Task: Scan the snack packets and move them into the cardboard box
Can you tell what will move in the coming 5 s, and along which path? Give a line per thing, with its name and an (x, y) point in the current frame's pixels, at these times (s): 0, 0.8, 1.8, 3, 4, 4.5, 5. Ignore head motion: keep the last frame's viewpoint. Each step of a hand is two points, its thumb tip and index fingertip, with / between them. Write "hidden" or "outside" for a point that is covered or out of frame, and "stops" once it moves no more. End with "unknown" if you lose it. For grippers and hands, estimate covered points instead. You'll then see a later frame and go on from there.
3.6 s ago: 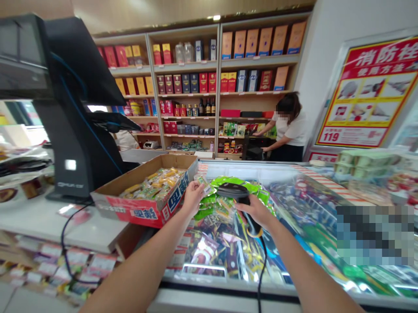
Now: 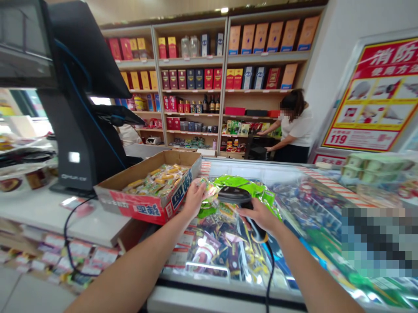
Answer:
black barcode scanner: (242, 206) (249, 199) (249, 199) (240, 205) (246, 211) (239, 194) (248, 192)
clear-wrapped yellow snack packet: hidden hidden (173, 176) (206, 185) (225, 216) (224, 224) (224, 224)
left hand: (207, 182)/(204, 182) (208, 186)/(211, 179) (177, 184)/(173, 177) (210, 184)/(206, 185) (217, 216)/(215, 189) (225, 195)/(221, 178) (168, 209)/(169, 187)
right hand: (235, 210)/(244, 219) (240, 198)/(242, 200) (240, 198)/(242, 204) (233, 211)/(240, 218) (242, 200)/(237, 203) (236, 189)/(233, 191) (243, 186)/(239, 188)

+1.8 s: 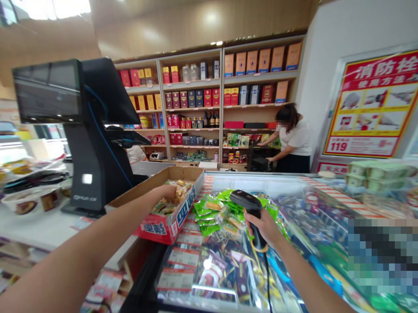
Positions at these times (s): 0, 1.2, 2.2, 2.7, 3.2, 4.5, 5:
black barcode scanner: (252, 215) (243, 221) (250, 227) (243, 209) (250, 207) (247, 214) (241, 216)
clear-wrapped yellow snack packet: (178, 193) (210, 203) (229, 233) (229, 242) stops
left hand: (181, 200)/(177, 194) (213, 200)/(209, 202) (222, 234)/(219, 204) (229, 211)/(224, 192) (174, 227)/(174, 204) (187, 213)/(176, 219) (190, 192)/(190, 191)
right hand: (243, 214)/(245, 220) (236, 228)/(245, 235) (245, 215)/(241, 219) (239, 203)/(236, 206) (245, 201)/(241, 204) (242, 207)/(238, 209) (235, 209)/(231, 211)

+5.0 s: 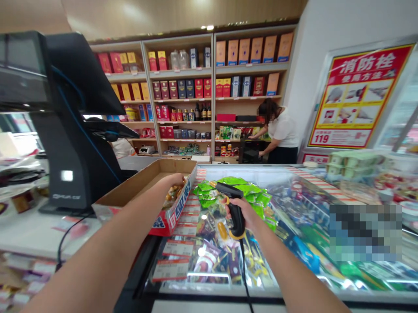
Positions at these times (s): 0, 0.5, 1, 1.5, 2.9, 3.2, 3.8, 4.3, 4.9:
black barcode scanner: (234, 206) (234, 206) (231, 208) (229, 210) (240, 200) (240, 200) (230, 210) (230, 210) (235, 207)
clear-wrapped yellow snack packet: (184, 181) (190, 161) (204, 191) (203, 193) (220, 212) stops
clear-wrapped yellow snack packet: hidden hidden hidden hidden (174, 184) (192, 176) (204, 195) (204, 196) (214, 199)
left hand: (183, 185)/(183, 184) (192, 167)/(191, 168) (210, 197)/(205, 186) (212, 199)/(206, 189) (170, 191)/(168, 190) (196, 175)/(196, 175) (213, 201)/(206, 191) (215, 203)/(207, 193) (211, 207)/(215, 202)
right hand: (228, 199)/(224, 201) (229, 199)/(225, 202) (224, 204)/(225, 210) (221, 206)/(224, 216) (233, 192)/(234, 200) (232, 194)/(233, 202) (222, 207)/(224, 213) (222, 207)/(224, 213) (226, 199)/(228, 209)

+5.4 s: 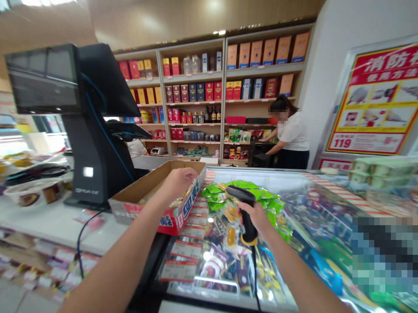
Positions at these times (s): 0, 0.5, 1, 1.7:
clear-wrapped yellow snack packet: hidden (186, 185) (186, 167) (210, 196)
left hand: (192, 179)/(198, 179) (179, 195)/(182, 192) (190, 172)/(187, 172) (213, 194)/(210, 191)
right hand: (237, 203)/(238, 210) (236, 202)/(238, 212) (236, 203)/(238, 212) (233, 213)/(236, 218)

